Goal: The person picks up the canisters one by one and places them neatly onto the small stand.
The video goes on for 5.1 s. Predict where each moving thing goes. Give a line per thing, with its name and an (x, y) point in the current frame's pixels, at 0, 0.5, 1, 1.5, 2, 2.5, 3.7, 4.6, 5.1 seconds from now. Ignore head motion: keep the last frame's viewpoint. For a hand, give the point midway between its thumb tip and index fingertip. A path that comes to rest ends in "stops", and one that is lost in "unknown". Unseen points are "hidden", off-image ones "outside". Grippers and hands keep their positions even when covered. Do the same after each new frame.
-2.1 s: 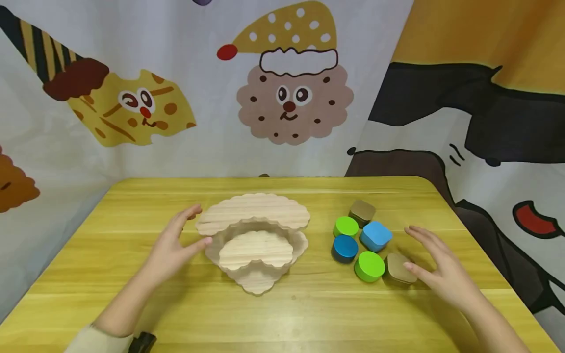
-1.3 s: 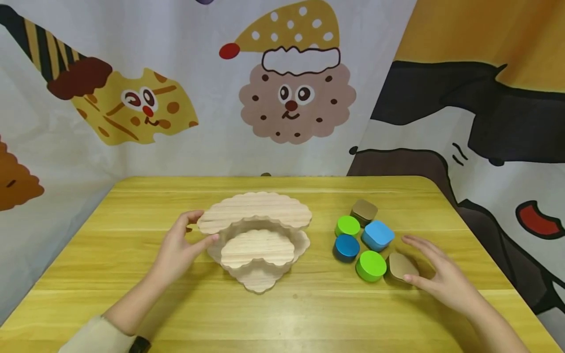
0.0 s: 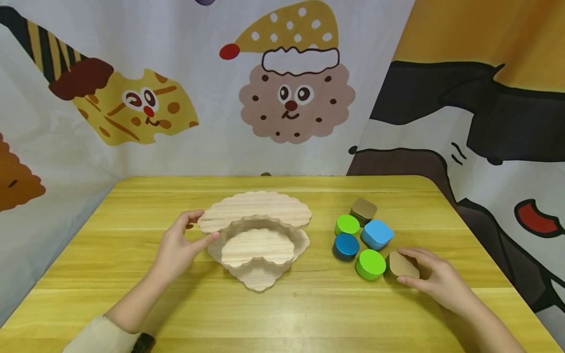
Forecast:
gold square tin: (402, 267) (402, 255) (389, 241) (367, 231) (336, 226) (306, 217) (222, 208) (212, 212) (212, 213)
right hand: (400, 266) (399, 254) (388, 239) (363, 230) (331, 224) (299, 217) (213, 206) (204, 208) (204, 208)

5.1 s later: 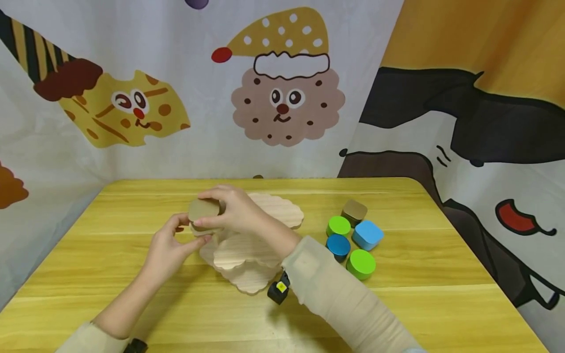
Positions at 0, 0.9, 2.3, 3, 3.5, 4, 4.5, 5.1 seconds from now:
green round tin: (361, 265) (361, 265) (361, 265) (361, 265) (361, 265) (360, 265) (360, 262) (353, 254)
right hand: (196, 210) (222, 203) (338, 236) (362, 256) (362, 264) (361, 265) (361, 262) (353, 254)

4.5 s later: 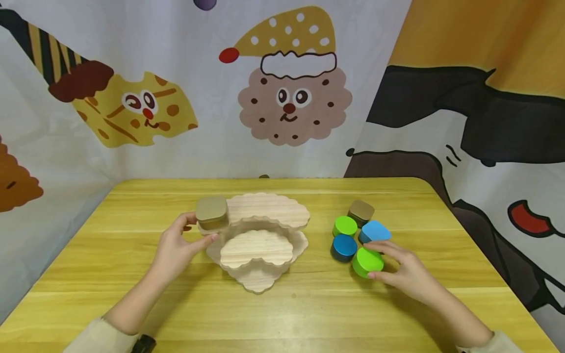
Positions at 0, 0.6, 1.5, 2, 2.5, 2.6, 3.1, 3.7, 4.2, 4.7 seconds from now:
green round tin: (367, 262) (360, 254) (323, 226) (290, 216) (267, 205) (263, 203) (247, 200) (243, 203) stops
right hand: (368, 263) (360, 254) (321, 226) (287, 215) (262, 202) (257, 200) (243, 196) (238, 199) (237, 199) (250, 192)

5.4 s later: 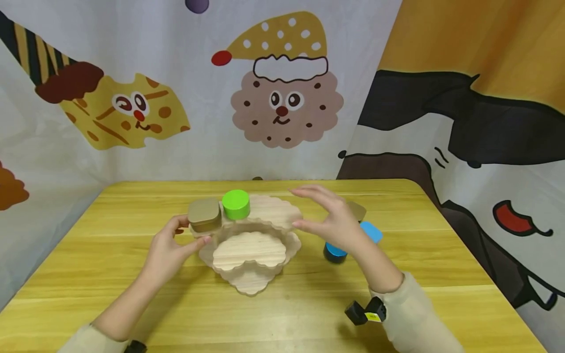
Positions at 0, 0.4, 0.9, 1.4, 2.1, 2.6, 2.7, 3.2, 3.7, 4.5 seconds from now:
dark blue round tin: (335, 252) (335, 252) (335, 252) (335, 252) (337, 248) (337, 249) (337, 249) (336, 249) (332, 247) (318, 221)
right hand: (293, 208) (317, 225) (334, 241) (340, 246) (339, 249) (339, 250) (339, 250) (338, 249) (333, 247) (319, 218)

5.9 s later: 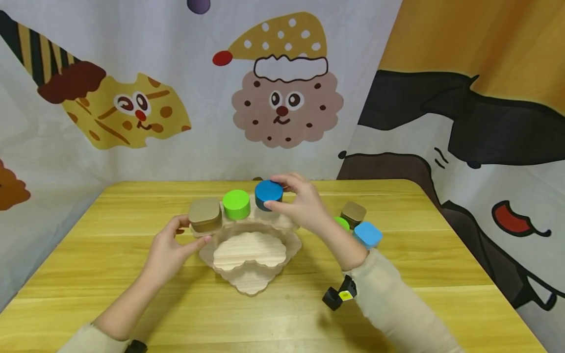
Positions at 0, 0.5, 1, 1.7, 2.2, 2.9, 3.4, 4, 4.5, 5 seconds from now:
right hand: (268, 191) (263, 195) (263, 198) (277, 191) (306, 196) (333, 212) (339, 218) (339, 222) (337, 226) (335, 227)

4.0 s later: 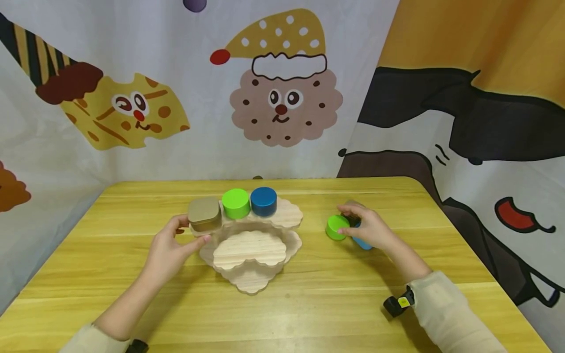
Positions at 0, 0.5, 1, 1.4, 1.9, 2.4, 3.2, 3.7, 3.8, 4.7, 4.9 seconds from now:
green round tin: (337, 227) (337, 226) (338, 227) (337, 223) (333, 217) (329, 208) (310, 199) (294, 203) (293, 204) stops
right hand: (339, 220) (337, 225) (336, 226) (334, 222) (330, 213) (326, 207) (305, 198) (289, 201) stops

